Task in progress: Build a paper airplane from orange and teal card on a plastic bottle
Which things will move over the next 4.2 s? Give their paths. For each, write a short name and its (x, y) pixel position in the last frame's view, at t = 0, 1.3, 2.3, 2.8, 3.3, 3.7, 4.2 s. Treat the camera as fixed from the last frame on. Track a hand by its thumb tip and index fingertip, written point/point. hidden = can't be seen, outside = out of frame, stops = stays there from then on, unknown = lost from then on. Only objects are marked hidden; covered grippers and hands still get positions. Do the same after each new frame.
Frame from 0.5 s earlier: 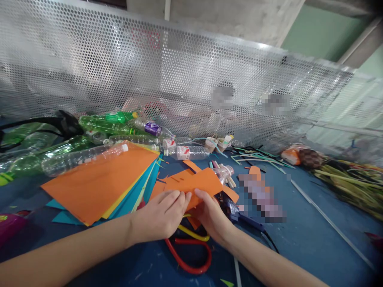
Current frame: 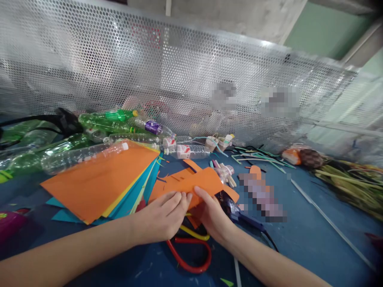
plastic bottle wrapped in orange card: (194, 187) (203, 184) (202, 188) (200, 190) (180, 173) (174, 176) (172, 176)
blue hot glue gun: (237, 214) (237, 214) (237, 214) (237, 214) (237, 214) (236, 210) (245, 193)
left hand: (179, 213)/(190, 200) (190, 206)/(193, 172) (187, 219)/(198, 178) (185, 219)/(199, 185) (172, 193)/(177, 165) (167, 192)/(170, 168) (166, 189)/(167, 166)
right hand: (197, 188)/(191, 183) (209, 179)/(200, 174) (205, 182)/(195, 178) (204, 182)/(195, 178) (214, 198)/(213, 197) (250, 220)/(238, 208) (239, 206)/(243, 213)

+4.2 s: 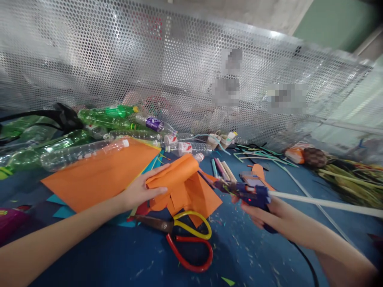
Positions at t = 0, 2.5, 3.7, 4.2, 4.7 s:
blue hot glue gun: (250, 195) (219, 173) (186, 199) (209, 181) (222, 172)
left hand: (167, 188)/(168, 165) (168, 199)/(174, 173) (166, 202)/(174, 172) (168, 200)/(174, 171) (169, 198)/(174, 171)
right hand: (242, 207)/(246, 213) (209, 179)/(206, 178) (179, 210)/(174, 206) (201, 189)/(196, 186) (212, 176)/(209, 171)

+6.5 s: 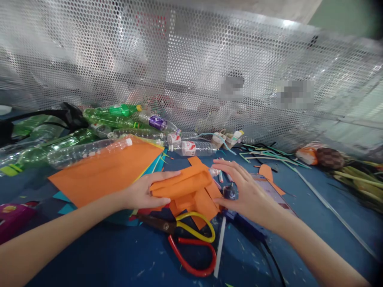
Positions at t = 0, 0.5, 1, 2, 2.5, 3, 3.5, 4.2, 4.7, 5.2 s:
plastic bottle wrapped in orange card: (182, 183) (179, 193) (177, 193) (179, 184) (183, 183) (184, 177) (181, 177) (187, 173) (182, 171) (183, 173)
left hand: (169, 201)/(179, 173) (165, 210)/(183, 182) (167, 211)/(183, 184) (167, 202)/(170, 176) (165, 195)/(157, 185) (165, 185)/(165, 160) (165, 186)/(164, 162) (166, 189)/(165, 165) (164, 182)/(162, 161) (165, 188)/(163, 164)
right hand: (218, 194)/(214, 167) (194, 201)/(186, 181) (196, 200)/(187, 188) (196, 194)/(187, 181) (202, 193)/(198, 184) (208, 189)/(206, 163) (216, 174)/(206, 167) (220, 165)/(212, 161) (218, 167)/(210, 161) (211, 179)/(209, 161)

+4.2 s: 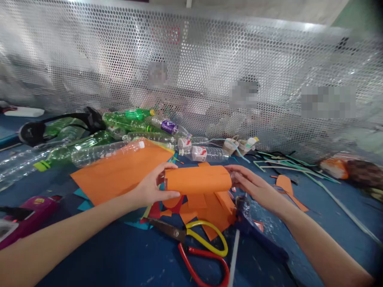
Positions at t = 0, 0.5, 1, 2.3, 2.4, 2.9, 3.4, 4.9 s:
plastic bottle wrapped in orange card: (199, 179) (194, 177) (195, 179) (196, 183) (197, 196) (190, 209) (192, 206) (199, 209)
left hand: (177, 194)/(177, 170) (176, 187)/(175, 166) (177, 193)/(175, 169) (159, 160)/(176, 165) (169, 162)/(182, 175) (197, 201)/(201, 204) (198, 197)/(200, 202) (205, 199)/(205, 182)
right hand: (235, 173)/(225, 169) (232, 175)/(223, 169) (225, 188)/(222, 169) (236, 171)/(225, 166) (237, 171)/(226, 165) (236, 175)/(225, 166) (235, 171)/(227, 165) (215, 201)/(208, 183)

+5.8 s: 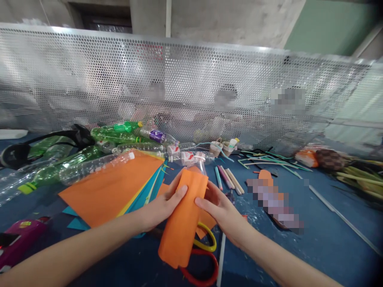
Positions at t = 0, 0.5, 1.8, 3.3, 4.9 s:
plastic bottle wrapped in orange card: (183, 214) (182, 213) (186, 212) (170, 175) (163, 172)
scissors with red and yellow handles: (198, 250) (198, 250) (198, 250) (198, 250) (181, 261)
rounded orange card piece: hidden hidden hidden (186, 197) (202, 210)
left hand: (181, 189)/(178, 176) (188, 187)/(181, 173) (192, 187)/(181, 167) (165, 186)/(170, 162) (200, 268)/(200, 265)
right hand: (196, 197)/(194, 181) (196, 198)/(193, 180) (200, 194)/(191, 178) (244, 227)/(248, 221) (204, 197)/(198, 197)

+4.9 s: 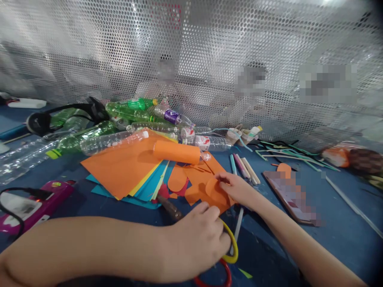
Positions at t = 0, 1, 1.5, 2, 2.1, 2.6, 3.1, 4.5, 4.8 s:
scissors with red and yellow handles: (200, 237) (159, 172) (152, 172) (144, 172) stops
rounded orange card piece: (217, 194) (206, 199) (206, 203) (207, 205) (206, 204) (208, 215) (210, 229) stops
left hand: (217, 245)/(216, 242) (159, 185)/(160, 193) unknown
right hand: (220, 182)/(213, 181) (218, 189)/(206, 187) (216, 189)/(205, 192) (215, 189)/(205, 192) (214, 188)/(205, 190) (214, 177)/(207, 173) (207, 178)/(200, 176) (207, 201)/(202, 202) (228, 197)/(225, 196)

